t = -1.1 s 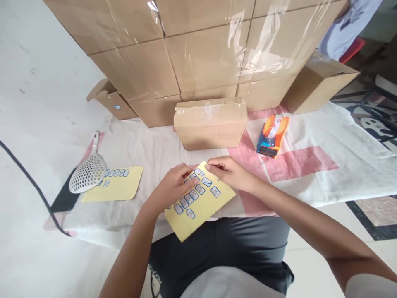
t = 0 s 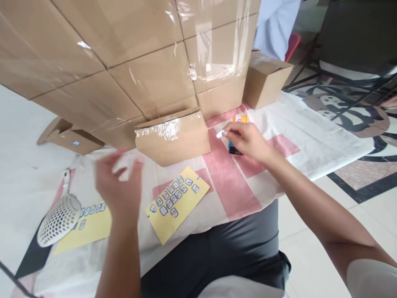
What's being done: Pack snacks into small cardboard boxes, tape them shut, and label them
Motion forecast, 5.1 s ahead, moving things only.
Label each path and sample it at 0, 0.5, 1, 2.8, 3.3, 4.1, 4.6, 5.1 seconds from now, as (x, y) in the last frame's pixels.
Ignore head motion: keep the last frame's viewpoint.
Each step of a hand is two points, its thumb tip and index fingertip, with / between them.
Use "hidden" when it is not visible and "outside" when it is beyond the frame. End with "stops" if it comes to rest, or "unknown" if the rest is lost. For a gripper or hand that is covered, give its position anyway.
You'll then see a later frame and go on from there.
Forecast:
small cardboard box: (173, 138) (167, 146) (315, 114) (263, 82) stops
small cardboard box: (73, 138) (73, 138) (73, 138) hidden hidden (175, 159) (164, 156) (157, 153)
yellow snack box: hidden hidden hidden (35, 126) (64, 118) (168, 145) (157, 150) (157, 150)
blue-edged white label: (220, 134) (192, 154) hidden (262, 91) stops
left hand: (155, 160)/(144, 153) (136, 129)/(137, 133) (308, 69)/(295, 66) (94, 147)/(76, 131) (76, 124)/(66, 122) (152, 153)/(166, 150) (133, 154)/(141, 148) (140, 173)/(105, 145)
right hand: (215, 135)/(214, 141) (196, 153)/(181, 119) (343, 129)/(384, 95) unknown

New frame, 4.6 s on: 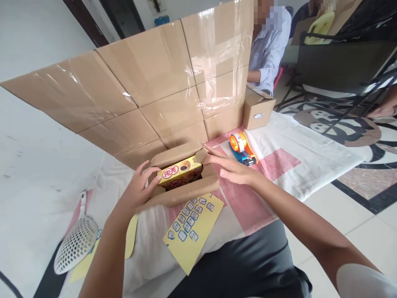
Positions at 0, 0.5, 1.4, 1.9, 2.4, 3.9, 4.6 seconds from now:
small cardboard box: (180, 176) (175, 173) (183, 169) (183, 169) (183, 169) (187, 165) (181, 167)
orange and blue tape dispenser: (242, 149) (242, 149) (244, 153) (253, 152) hidden (241, 149) (241, 149)
strip of clear tape: hidden hidden hidden hidden (247, 184) (177, 155) (179, 159)
left hand: (157, 175)/(161, 170) (164, 192)/(135, 169) (223, 184)/(215, 171) (250, 173)/(248, 175) (247, 187)/(249, 194) (191, 172)/(191, 159) (213, 260)/(215, 228)
right hand: (217, 179)/(203, 170) (199, 161)/(193, 135) (246, 149)/(248, 158) (262, 144)/(262, 156) unknown

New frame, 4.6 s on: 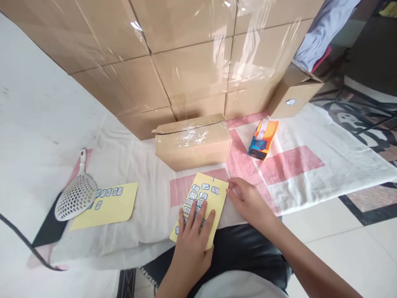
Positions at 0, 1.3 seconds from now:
yellow sheet with many labels: (201, 207) (216, 224)
left hand: (208, 239)/(216, 212) (210, 197)/(209, 201)

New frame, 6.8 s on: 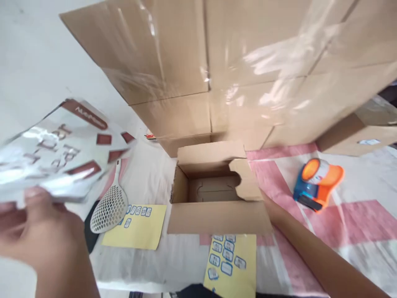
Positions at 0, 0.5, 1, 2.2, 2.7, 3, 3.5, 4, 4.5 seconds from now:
small cardboard box: hidden (217, 194) (220, 205) (238, 192) (228, 190) stops
white and brown snack pouch: hidden (218, 186) (217, 199) hidden hidden hidden hidden hidden hidden
orange and blue tape dispenser: (318, 185) (318, 185) (318, 185) (308, 187) (341, 220) (349, 205) (325, 177) (313, 205) (313, 205)
strip of clear tape: hidden hidden hidden hidden hidden (324, 228) (290, 229) (277, 234) (231, 196)

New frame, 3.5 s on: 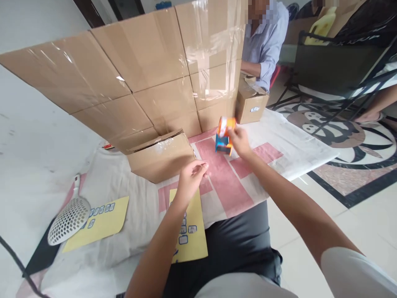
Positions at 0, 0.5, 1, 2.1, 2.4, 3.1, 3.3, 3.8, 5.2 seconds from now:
orange and blue tape dispenser: (225, 135) (218, 147) stops
yellow sheet with many labels: (190, 230) (190, 230) (190, 230) (190, 230) (190, 230) (189, 225) (187, 219) (177, 217) (194, 193)
strip of clear tape: (205, 170) (184, 168) (155, 156) (153, 135) (160, 143) stops
left hand: (209, 168)/(209, 171) (185, 170)/(179, 159) (161, 163)/(155, 163) (150, 141)/(160, 142) (164, 145)/(161, 158) (183, 217)/(168, 193) (183, 224)/(171, 202) (175, 213)/(168, 208) (184, 171)/(175, 161)
right hand: (229, 125)/(230, 135) (180, 145)/(182, 159) (152, 148)/(159, 153) (142, 127)/(158, 131) (159, 137)/(165, 138) (208, 191)/(206, 190) (190, 205)/(189, 190) (173, 204)/(180, 194) (202, 162)/(206, 166)

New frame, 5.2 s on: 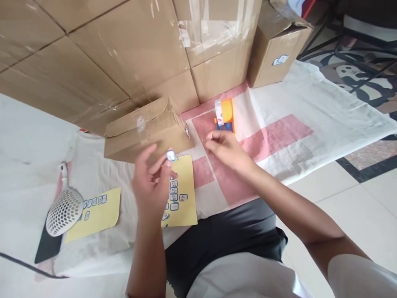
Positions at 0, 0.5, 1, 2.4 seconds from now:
small cardboard box: (146, 132) (146, 132) (146, 132) (131, 132)
blue-edged white label: (171, 155) (190, 146) (190, 144) hidden
left hand: (175, 162)/(162, 149) (191, 148)/(182, 134) (190, 144)/(179, 129) (147, 134)/(138, 122)
right hand: (201, 147)/(206, 153) (196, 145)/(191, 146) (192, 140)/(191, 146) (171, 147)/(164, 131)

